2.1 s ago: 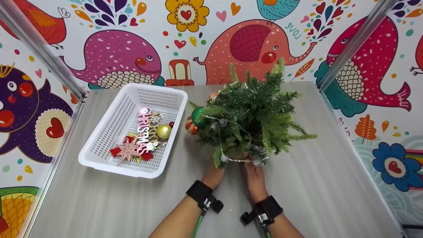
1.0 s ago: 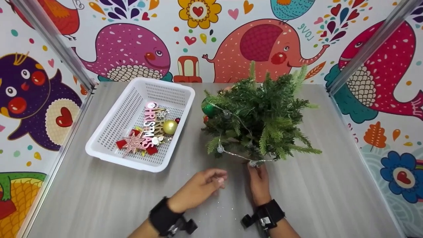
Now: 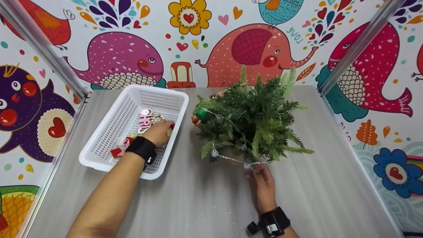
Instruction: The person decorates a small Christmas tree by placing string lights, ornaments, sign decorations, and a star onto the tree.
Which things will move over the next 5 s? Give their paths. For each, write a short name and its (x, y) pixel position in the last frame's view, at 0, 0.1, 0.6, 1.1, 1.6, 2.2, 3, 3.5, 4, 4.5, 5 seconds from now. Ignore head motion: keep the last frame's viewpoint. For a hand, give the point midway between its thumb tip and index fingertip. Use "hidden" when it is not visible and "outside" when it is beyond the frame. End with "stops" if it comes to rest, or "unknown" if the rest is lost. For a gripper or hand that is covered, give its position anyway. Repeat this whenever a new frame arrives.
gold ball ornament: (169, 132) (169, 132) (169, 133) (162, 127) (192, 181) (233, 200) (229, 204) (238, 213) (250, 180) stops
left hand: (172, 131) (173, 132) (172, 136) (167, 130) (205, 181) (243, 205) (244, 205) (246, 204) (249, 174) (246, 168) (246, 172)
right hand: (254, 171) (254, 171) (254, 171) (256, 175) (258, 182) (250, 188) (249, 201) (252, 200) (262, 175) (259, 169) (258, 173)

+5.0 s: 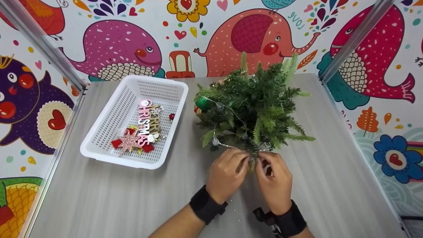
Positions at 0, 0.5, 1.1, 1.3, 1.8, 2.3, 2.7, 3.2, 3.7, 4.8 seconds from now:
pink glitter star ornament: (129, 141) (129, 141) (129, 141) (129, 141) (135, 143) (137, 137) (135, 131) (136, 112) (193, 146) (251, 182)
left hand: (247, 160) (199, 158) (132, 118) (138, 125) (134, 145) (132, 144) (132, 136) (137, 111) (196, 142) (245, 177)
right hand: (259, 161) (290, 165) (299, 166) (299, 167) (301, 169) (300, 169) (297, 169) (301, 168) (284, 181) (246, 187)

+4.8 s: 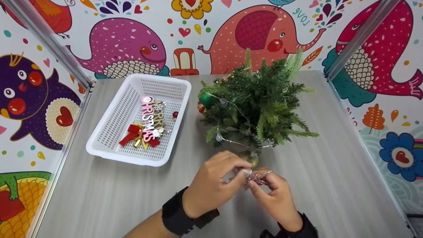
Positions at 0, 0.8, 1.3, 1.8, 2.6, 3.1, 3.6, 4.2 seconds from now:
pink glitter star ornament: (254, 178) (263, 197) (271, 153) (265, 150) (258, 146) stops
left hand: (249, 172) (265, 183) (280, 132) (269, 119) (245, 127) (166, 83) (173, 112) (173, 120)
right hand: (249, 183) (267, 181) (287, 131) (278, 126) (287, 140) (314, 153) (309, 159) (300, 162)

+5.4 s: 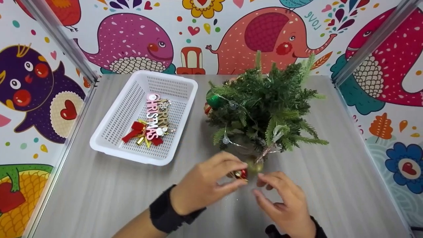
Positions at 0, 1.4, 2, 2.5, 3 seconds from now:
small red ball ornament: (241, 174) (271, 199) hidden hidden (292, 155)
left hand: (245, 176) (279, 188) (293, 154) (288, 148) (279, 165)
right hand: (259, 187) (274, 187) (298, 157) (291, 151) (289, 156)

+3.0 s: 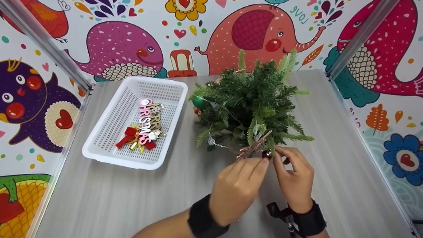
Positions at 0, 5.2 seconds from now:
right hand: (276, 154) (251, 141)

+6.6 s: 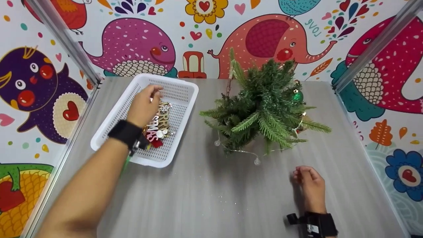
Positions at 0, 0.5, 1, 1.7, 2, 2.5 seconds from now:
Merry Christmas sign: (158, 121) (157, 122) (156, 122) (139, 105) (144, 100) (183, 131)
left hand: (163, 97) (160, 122) (160, 122) (149, 107) (150, 101) (180, 132)
right hand: (298, 170) (303, 175) (303, 175) (302, 175) (303, 174) (275, 189)

